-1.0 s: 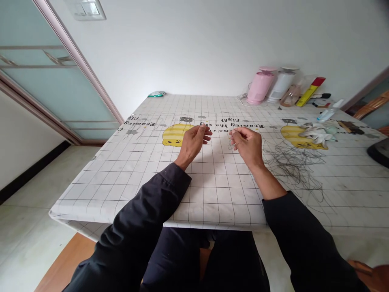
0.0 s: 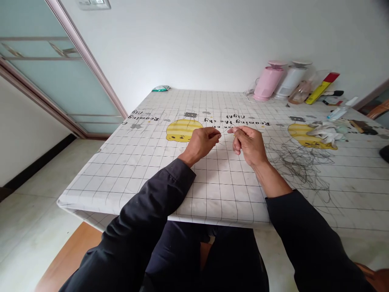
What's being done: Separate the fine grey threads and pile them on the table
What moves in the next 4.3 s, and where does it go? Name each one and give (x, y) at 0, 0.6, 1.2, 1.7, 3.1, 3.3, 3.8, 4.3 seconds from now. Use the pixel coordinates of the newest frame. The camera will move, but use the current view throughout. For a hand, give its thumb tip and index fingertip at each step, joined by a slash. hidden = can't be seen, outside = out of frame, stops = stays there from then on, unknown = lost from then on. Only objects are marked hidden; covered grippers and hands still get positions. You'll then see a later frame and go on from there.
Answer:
fine grey thread: (226, 133) (225, 139) (226, 134) (226, 133) (216, 133) (216, 132) (214, 137) (211, 135)
left hand: (220, 136)/(221, 140) (223, 141)/(220, 148) (227, 138)/(227, 133) (224, 135)/(228, 137) (208, 122)/(210, 127) (206, 120)/(209, 126) (206, 126)/(208, 132) (201, 121)/(202, 129)
right hand: (232, 127)/(229, 134) (229, 129)/(230, 137) (228, 130)/(229, 143) (226, 132)/(227, 145) (231, 134)/(225, 139) (227, 138)/(221, 143) (222, 147)/(218, 153) (221, 149)/(215, 152)

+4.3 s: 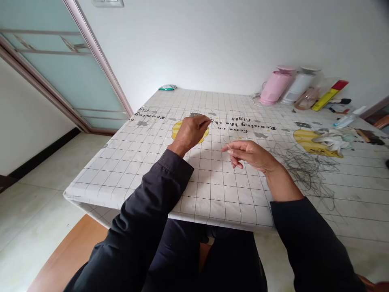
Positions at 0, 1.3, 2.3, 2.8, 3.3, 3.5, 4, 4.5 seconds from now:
fine grey thread: (218, 136) (218, 139) (231, 138) (233, 139) (224, 142) (222, 141) (226, 141) (223, 137)
left hand: (209, 122)/(209, 130) (214, 132)/(211, 140) (204, 107)/(204, 125) (221, 135)/(222, 124) (214, 133)/(220, 130) (213, 134)/(220, 132) (215, 143)/(219, 121) (210, 135)/(215, 137)
right hand: (228, 151)/(221, 153) (219, 149)/(219, 147) (233, 142)/(230, 144) (235, 141)/(231, 142) (225, 146)/(222, 147) (223, 147)/(220, 147) (228, 144)/(224, 144) (229, 144)/(225, 144)

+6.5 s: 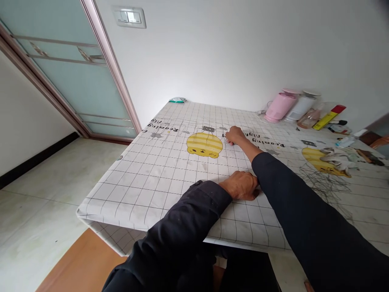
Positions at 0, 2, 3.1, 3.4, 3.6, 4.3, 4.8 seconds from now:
fine grey thread: hidden hidden (255, 143) (258, 148) (261, 150) (253, 147) (257, 148)
left hand: (259, 193)/(252, 189) (256, 183)/(248, 187) (237, 147)/(249, 138) (242, 151)/(249, 148) (240, 151)/(247, 149) (243, 146)/(244, 147) (251, 143)/(243, 148)
right hand: (226, 137)/(227, 139) (299, 154)/(303, 149) (258, 147)/(256, 147) (259, 150)/(260, 151) (260, 151)/(263, 152) (266, 150)/(263, 150) (278, 148)/(268, 155)

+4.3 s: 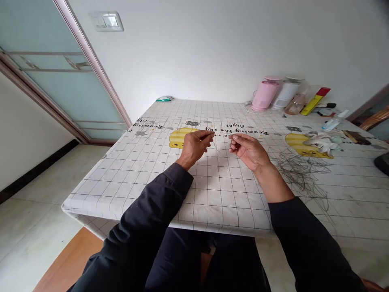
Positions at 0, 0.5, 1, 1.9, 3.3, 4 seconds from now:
fine grey thread: (222, 135) (221, 135) (214, 150) (211, 151) (214, 141) (211, 140)
left hand: (214, 135)/(216, 136) (214, 130)/(211, 136) (209, 142)/(203, 146) (214, 145)/(205, 150) (210, 136)/(212, 138) (203, 136)/(203, 144)
right hand: (232, 136)/(232, 137) (239, 133)/(233, 140) (224, 155)/(221, 158) (216, 159)/(213, 158) (217, 146)/(213, 148) (218, 144)/(213, 146)

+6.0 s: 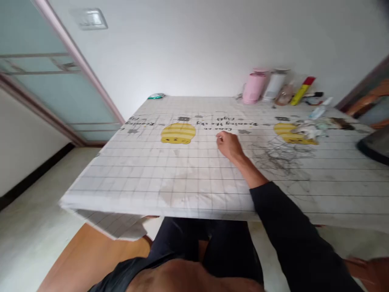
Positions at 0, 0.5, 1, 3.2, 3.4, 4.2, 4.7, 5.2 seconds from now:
fine grey thread: (218, 138) (223, 137) (228, 135) hidden hidden hidden hidden hidden
fine grey thread: hidden hidden hidden hidden (293, 137) (289, 127) (216, 129) (209, 128)
right hand: (222, 139)/(217, 139) (224, 138)/(219, 140) (230, 136)/(225, 138) unknown

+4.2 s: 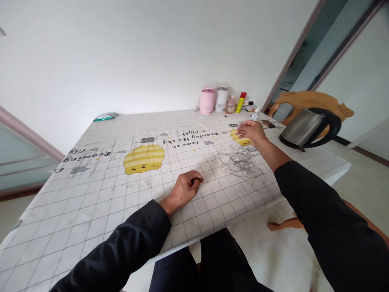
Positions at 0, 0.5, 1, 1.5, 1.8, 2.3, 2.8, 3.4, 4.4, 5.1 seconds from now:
fine grey thread: (238, 136) (182, 150) (177, 153) (175, 149) (176, 147) (171, 160) (173, 157) (169, 160) (169, 153) (168, 158)
left hand: (199, 180)/(202, 181) (174, 149)/(176, 151) (166, 147)/(172, 151) (164, 147)/(169, 151) (164, 148)/(168, 152) (163, 157)/(163, 161) (167, 151)/(168, 155) (166, 157)/(164, 162) (159, 156)/(165, 146) (156, 155)/(164, 149)
right hand: (234, 126)/(239, 127) (183, 147)/(184, 148) (182, 148)/(186, 149) (184, 145)/(182, 149) (184, 149)/(178, 143) (187, 161)/(178, 159) (177, 156)/(176, 162) (178, 168)/(173, 168) (176, 158)/(174, 163) (177, 161)/(175, 166)

